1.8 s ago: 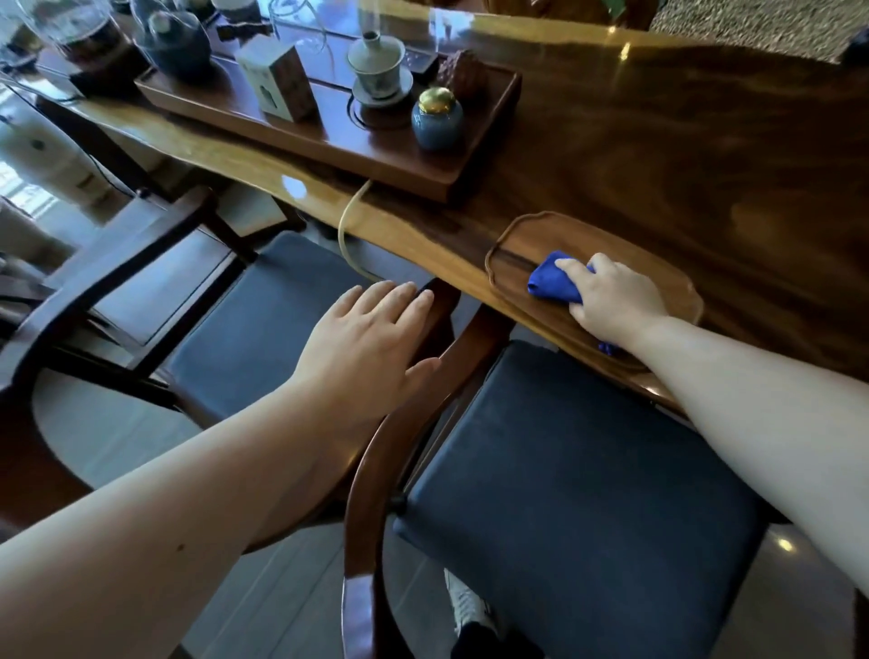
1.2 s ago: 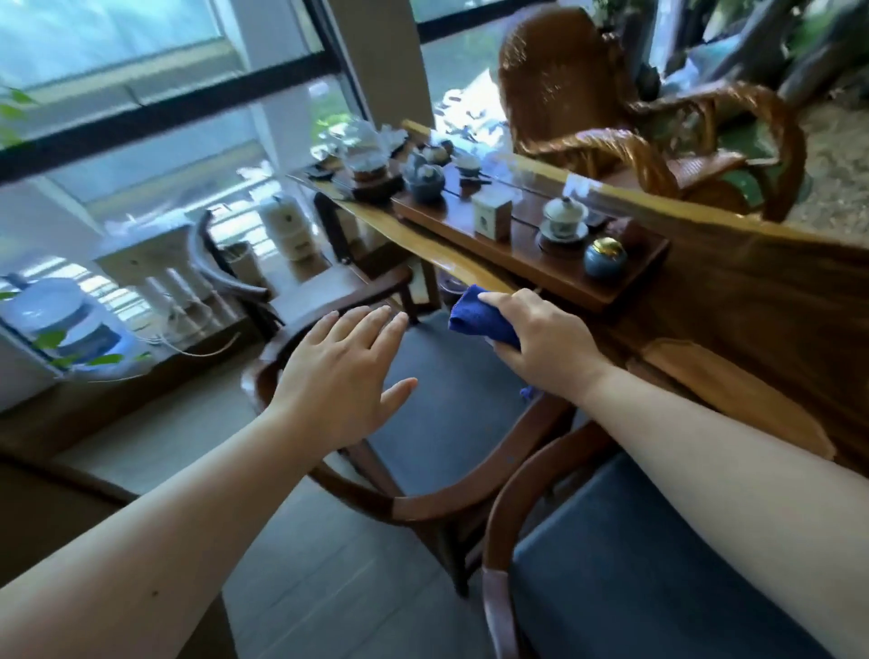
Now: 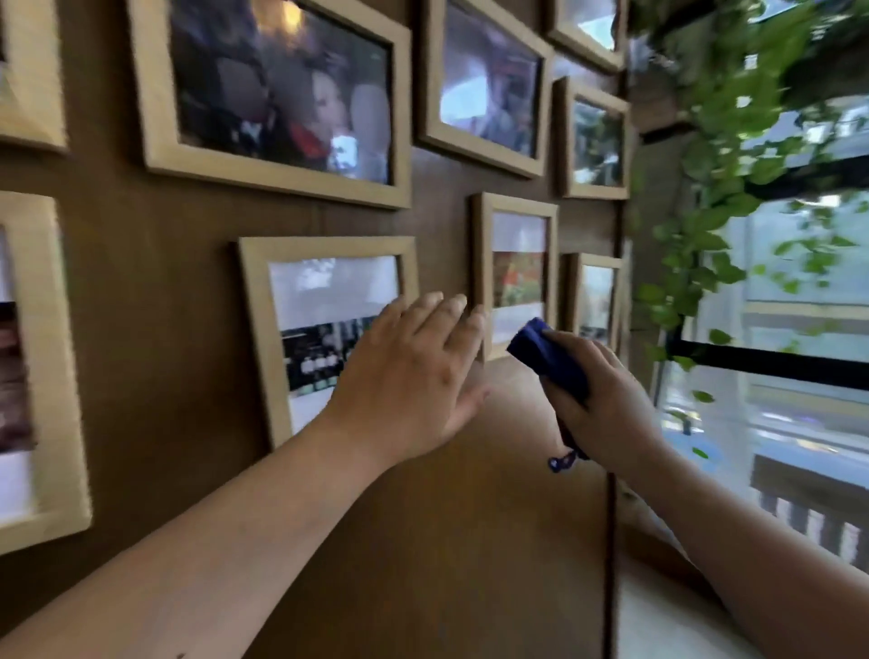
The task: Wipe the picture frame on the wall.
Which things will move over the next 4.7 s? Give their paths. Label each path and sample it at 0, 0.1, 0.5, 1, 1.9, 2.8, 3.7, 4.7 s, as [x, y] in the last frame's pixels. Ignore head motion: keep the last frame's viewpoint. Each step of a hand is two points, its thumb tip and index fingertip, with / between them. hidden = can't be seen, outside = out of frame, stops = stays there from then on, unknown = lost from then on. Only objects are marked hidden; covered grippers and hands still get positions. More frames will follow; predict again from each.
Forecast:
blue cloth: [549, 360] [511, 343] [386, 297] [348, 301] [327, 362] [406, 418] [260, 31] [224, 67]
left hand: [490, 381]/[472, 306] [451, 361]/[431, 286] [295, 326]/[278, 228] [295, 348]/[273, 223] [297, 357]/[290, 235] [299, 360]/[290, 235] [188, 116]/outside [233, 140]/outside
right hand: [542, 379]/[546, 332] [503, 363]/[506, 316] [387, 326]/[389, 271] [361, 342]/[345, 289] [333, 405]/[324, 350] [408, 448]/[399, 405] [271, 79]/outside [234, 125]/[203, 24]

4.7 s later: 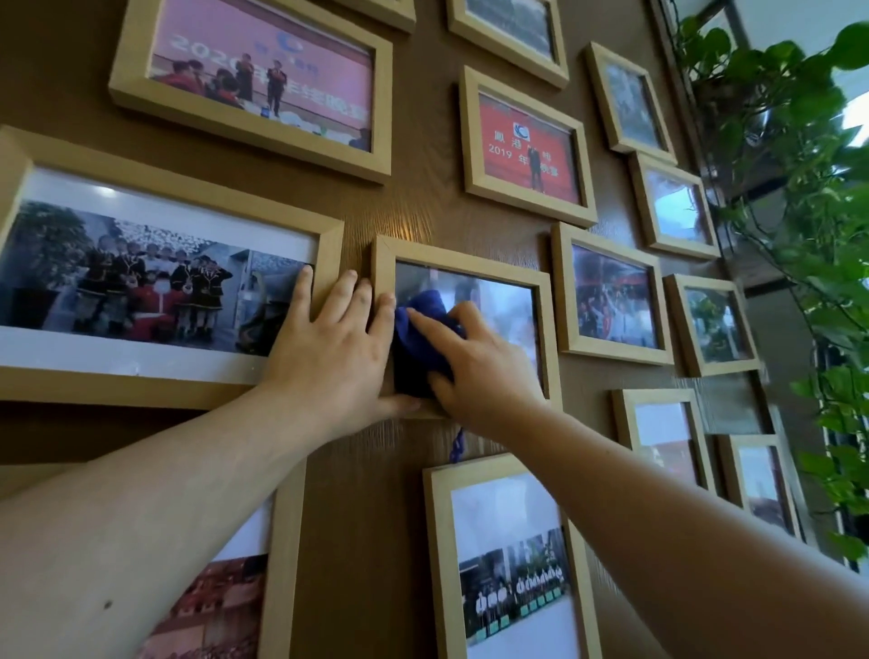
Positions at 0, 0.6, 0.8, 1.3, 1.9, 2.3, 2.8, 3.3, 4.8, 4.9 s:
blue cloth: [425, 333] [428, 369] [445, 376] [526, 357] [182, 254] [35, 216] [266, 261] [217, 311] [32, 548] [50, 543]
left hand: [435, 391]/[391, 278] [435, 398]/[391, 278] [436, 399]/[389, 279] [414, 394]/[380, 276] [18, 377]/[0, 219] [29, 380]/outside [32, 384]/outside [32, 386]/outside outside/[8, 467] outside/[5, 462]
right hand: [425, 371]/[413, 307] [449, 406]/[421, 352] [469, 411]/[440, 361] [536, 394]/[521, 344] [198, 304]/[177, 220] [56, 262]/[30, 178] [278, 295]/[271, 230] [236, 355]/[221, 289] [33, 615]/[46, 515] [47, 614]/[52, 523]

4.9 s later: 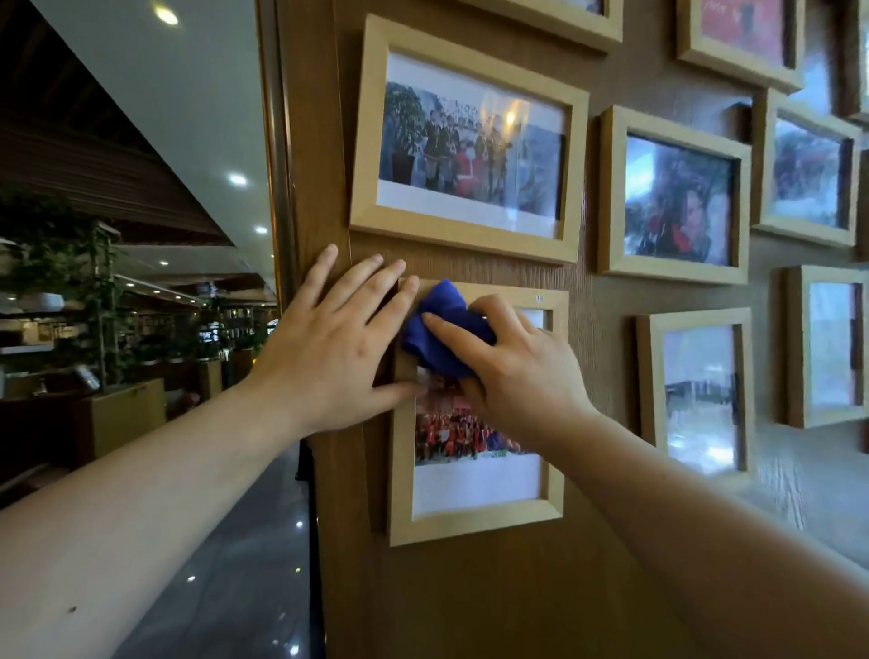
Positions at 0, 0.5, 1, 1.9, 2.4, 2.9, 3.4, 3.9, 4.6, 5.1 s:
blue cloth: [444, 330] [488, 357] [525, 400] [447, 493] [581, 466] [768, 395] outside [828, 304] [828, 316] [830, 347]
left hand: [429, 388]/[406, 280] [430, 383]/[405, 285] [431, 379]/[404, 284] [426, 379]/[404, 284] [451, 370]/[432, 285] [701, 379]/[690, 302] [848, 332]/[831, 272] [822, 333]/[823, 259] stops
right hand: [454, 368]/[438, 320] [495, 392]/[485, 338] [537, 435]/[515, 386] [481, 508]/[438, 483] [611, 500]/[568, 451] [787, 426]/[757, 378] outside [820, 326]/[827, 286] [826, 334]/[819, 296] [832, 368]/[821, 329]

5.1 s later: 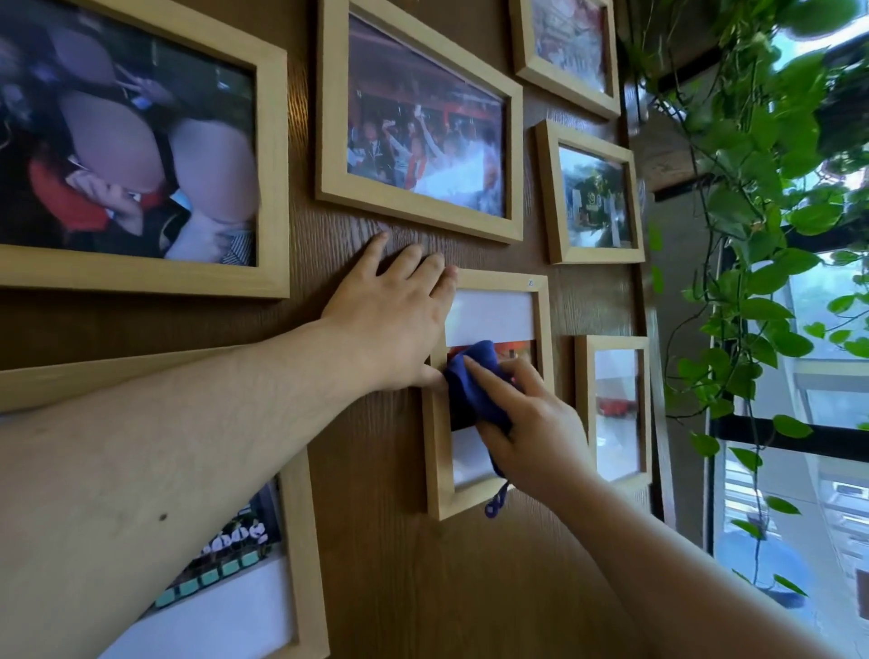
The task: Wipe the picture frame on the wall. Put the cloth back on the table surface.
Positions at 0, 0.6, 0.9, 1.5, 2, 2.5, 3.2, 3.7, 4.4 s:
blue cloth: [477, 385] [495, 438] [535, 429] [513, 467] [583, 448] outside hidden hidden hidden
left hand: [457, 373]/[457, 252] [454, 377]/[455, 254] [453, 378]/[454, 255] [451, 377]/[454, 256] [493, 400]/[490, 306] outside/[746, 513] unknown
right hand: [478, 417]/[467, 358] [496, 474]/[483, 415] [534, 455]/[532, 409] [522, 493]/[497, 455] [601, 481]/[575, 425] outside unknown

